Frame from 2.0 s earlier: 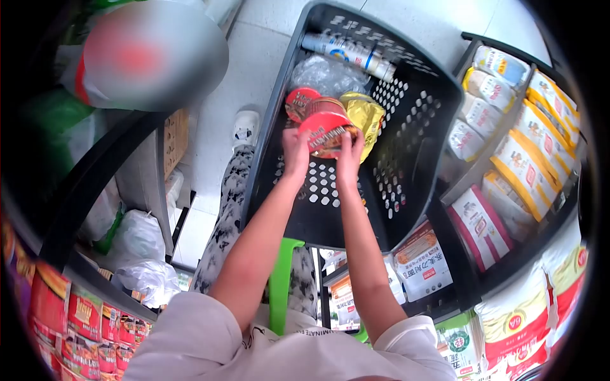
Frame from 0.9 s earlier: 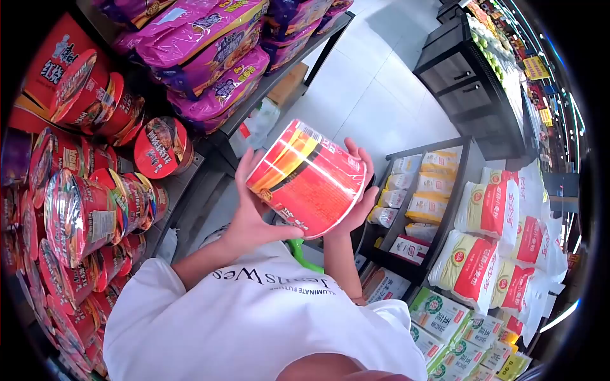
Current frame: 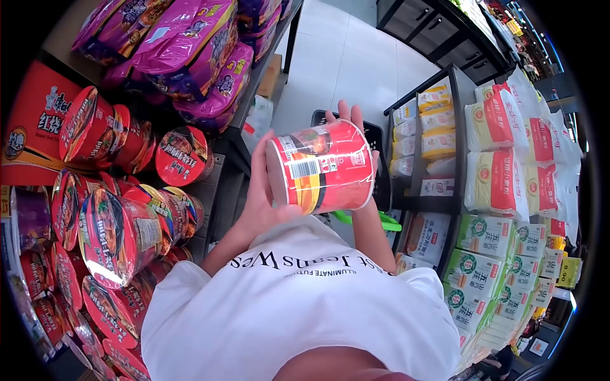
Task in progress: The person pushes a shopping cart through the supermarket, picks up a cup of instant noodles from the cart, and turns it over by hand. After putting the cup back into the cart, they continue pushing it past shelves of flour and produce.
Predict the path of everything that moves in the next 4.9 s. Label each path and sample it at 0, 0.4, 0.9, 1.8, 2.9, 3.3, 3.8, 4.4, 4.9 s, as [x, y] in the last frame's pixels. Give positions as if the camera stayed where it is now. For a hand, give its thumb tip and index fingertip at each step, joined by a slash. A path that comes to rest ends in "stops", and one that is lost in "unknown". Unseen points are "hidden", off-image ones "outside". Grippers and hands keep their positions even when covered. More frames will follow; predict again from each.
red instant noodle cup: [320, 168] [314, 175] [312, 176] [308, 162] [290, 163] [280, 161] [275, 163] [268, 160] [263, 157]
left hand: [303, 208]/[271, 131] [289, 219]/[264, 136] [285, 217]/[267, 138] [300, 226]/[248, 157] [280, 216]/[252, 162] [278, 214]/[245, 166] [279, 216]/[244, 172] [274, 213]/[238, 170] [269, 211]/[231, 166]
right hand: [378, 148]/[354, 103] [371, 160]/[345, 117] [370, 169]/[346, 125] [371, 173]/[358, 133] [363, 133]/[336, 111] [344, 163]/[324, 129] [336, 159]/[317, 125] [329, 153]/[309, 121] [322, 149]/[304, 118]

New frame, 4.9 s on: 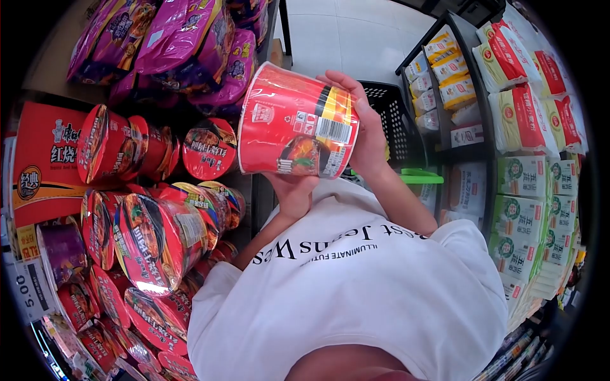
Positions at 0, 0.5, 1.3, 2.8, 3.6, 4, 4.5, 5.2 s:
red instant noodle cup: [297, 122] [295, 121] [309, 107] hidden [307, 126] [306, 132] [301, 131] [285, 144]
left hand: [315, 178]/[264, 142] [314, 173]/[257, 141] [328, 144]/[246, 130] unknown
right hand: [358, 96]/[329, 75] [353, 91]/[323, 79] [364, 85]/[334, 86] unknown

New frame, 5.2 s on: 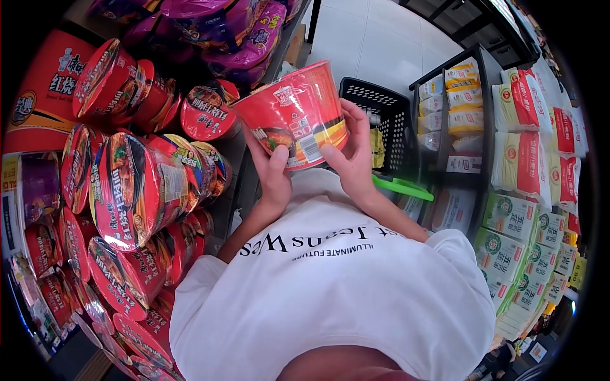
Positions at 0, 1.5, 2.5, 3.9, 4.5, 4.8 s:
red instant noodle cup: [294, 117] [360, 92] [347, 104] [341, 106] stops
left hand: [279, 148]/[252, 109] [353, 124]/[317, 83] [302, 135]/[328, 116] [293, 135]/[333, 119] [291, 138]/[326, 119] [293, 136]/[327, 119]
right hand: [316, 147]/[342, 99] [369, 129]/[405, 94] [336, 155]/[394, 113] [331, 159]/[386, 116] stops

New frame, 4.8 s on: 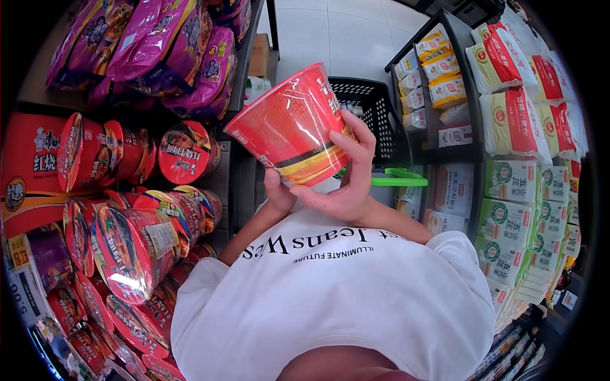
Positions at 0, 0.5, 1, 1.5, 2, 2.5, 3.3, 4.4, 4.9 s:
red instant noodle cup: [292, 128] [291, 128] [295, 128] [295, 129] [292, 130] [293, 132] [290, 132] [285, 130] [271, 133]
left hand: [259, 167]/[292, 138] [259, 168]/[288, 138] [266, 168]/[282, 136] [268, 168]/[283, 138] [267, 174]/[280, 139] [268, 175]/[279, 141] [263, 173]/[276, 141] [262, 173]/[274, 143] unknown

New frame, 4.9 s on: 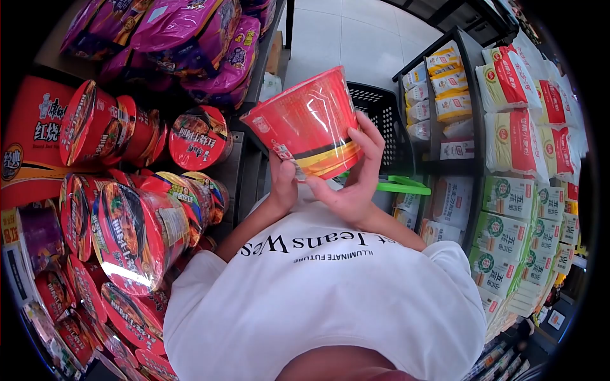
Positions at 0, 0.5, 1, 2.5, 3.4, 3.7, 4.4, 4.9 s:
red instant noodle cup: [307, 125] [312, 126] [317, 128] [343, 120] [336, 120] [334, 125] [327, 125] [330, 135]
right hand: [309, 176]/[351, 127] [313, 177]/[358, 129] [319, 178]/[364, 130] [348, 166]/[389, 121] [352, 168]/[389, 117] [348, 171]/[387, 122] unknown

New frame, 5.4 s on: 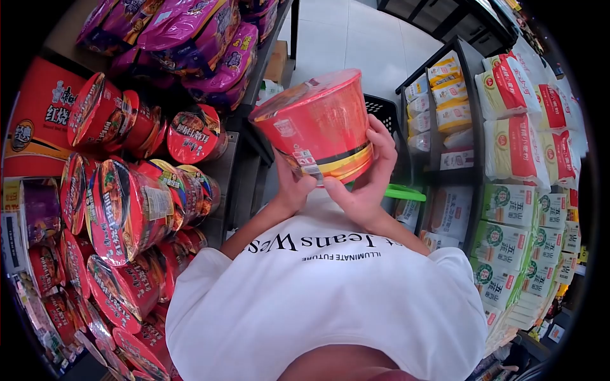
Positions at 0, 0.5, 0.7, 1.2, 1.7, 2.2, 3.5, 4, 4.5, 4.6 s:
red instant noodle cup: [316, 127] [349, 122] [374, 117] [409, 121] [414, 128] [409, 127] [421, 134] [432, 145] [436, 143] [438, 142]
left hand: [313, 180]/[283, 128] [357, 173]/[313, 126] [386, 167]/[331, 119] [425, 170]/[365, 119] [427, 179]/[371, 131] [416, 179]/[368, 133] [435, 182]/[384, 151] [447, 187]/[409, 161] [448, 184]/[417, 158] [449, 183]/[418, 157]
right hand: [323, 178]/[371, 128] [443, 150]/[483, 99] unknown

